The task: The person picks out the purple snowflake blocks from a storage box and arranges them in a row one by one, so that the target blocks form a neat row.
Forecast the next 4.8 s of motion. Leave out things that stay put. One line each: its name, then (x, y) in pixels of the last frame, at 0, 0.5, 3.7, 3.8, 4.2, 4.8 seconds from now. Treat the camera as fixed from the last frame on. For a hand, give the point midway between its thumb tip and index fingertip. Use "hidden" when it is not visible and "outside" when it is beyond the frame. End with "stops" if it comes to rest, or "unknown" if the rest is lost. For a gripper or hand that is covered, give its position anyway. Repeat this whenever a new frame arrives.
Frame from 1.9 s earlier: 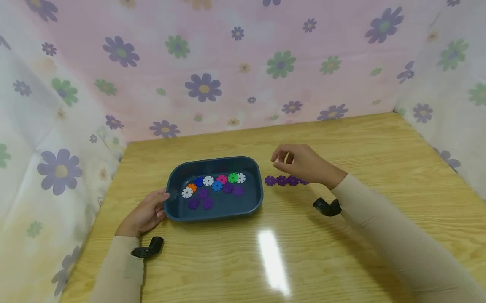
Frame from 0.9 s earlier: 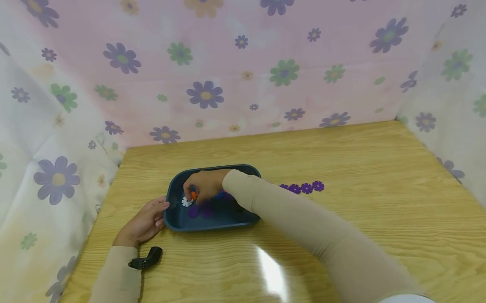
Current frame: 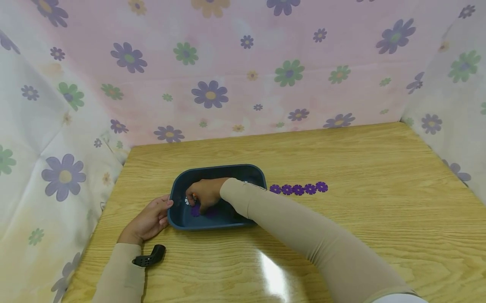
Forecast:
purple snowflake block: (196, 211) (196, 210) (337, 185) (337, 185) stops
right hand: (200, 212) (201, 210) (344, 183) (344, 184) (344, 183) (330, 172)

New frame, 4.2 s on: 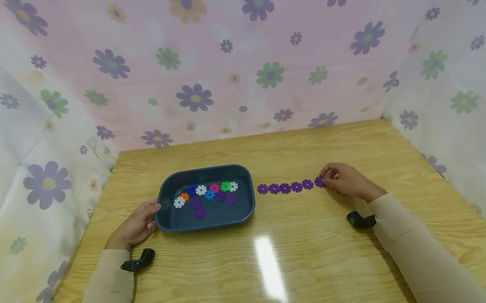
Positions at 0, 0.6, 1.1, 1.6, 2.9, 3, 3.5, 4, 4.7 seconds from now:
purple snowflake block: (196, 204) (196, 204) (196, 204) (196, 204) (196, 204) (196, 204) (197, 202) (201, 192) (238, 168)
right hand: (327, 179) (313, 169) (233, 166) (194, 187) (198, 203) (199, 203) (200, 201) (204, 189) (243, 167)

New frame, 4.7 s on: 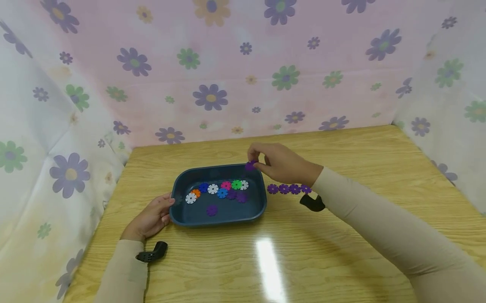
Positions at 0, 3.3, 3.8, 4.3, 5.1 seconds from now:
purple snowflake block: (251, 167) (341, 184) hidden hidden (339, 184)
right hand: (256, 166) (345, 180) (323, 179) (267, 173) (213, 199)

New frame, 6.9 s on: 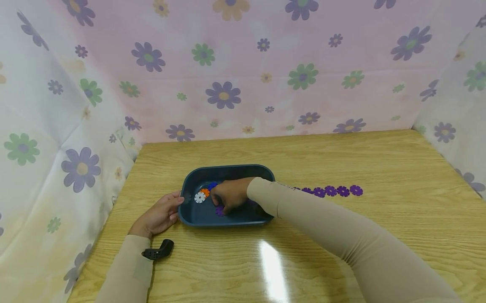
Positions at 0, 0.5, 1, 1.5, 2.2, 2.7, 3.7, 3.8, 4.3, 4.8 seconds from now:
purple snowflake block: (220, 210) (220, 211) (220, 192) (265, 160) (356, 163) (374, 183) (370, 190) stops
right hand: (224, 211) (224, 212) (224, 200) (268, 161) (363, 161) (380, 182) (363, 177) (351, 172) (282, 169) (247, 183)

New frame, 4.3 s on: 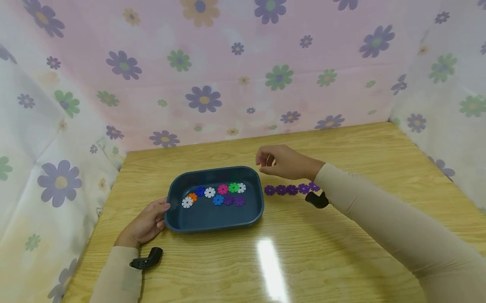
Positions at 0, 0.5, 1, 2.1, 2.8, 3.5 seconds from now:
purple snowflake block: (229, 200) (229, 200) (229, 200) (227, 199) (252, 167) (326, 158)
right hand: (263, 168) (230, 184) (229, 197) (229, 198) (259, 164) (334, 156)

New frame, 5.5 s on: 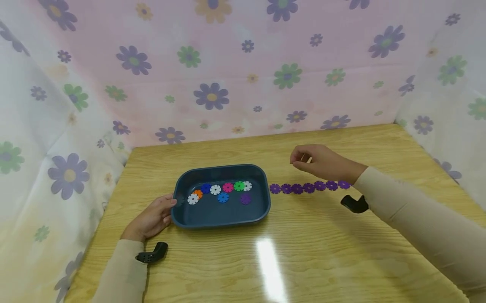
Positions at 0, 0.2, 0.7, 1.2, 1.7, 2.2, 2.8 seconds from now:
purple snowflake block: (246, 199) (246, 199) (246, 199) (246, 199) (237, 202) (236, 201) (231, 201)
right hand: (297, 166) (274, 169) (240, 181) (238, 188) (237, 200) (240, 202) (235, 199)

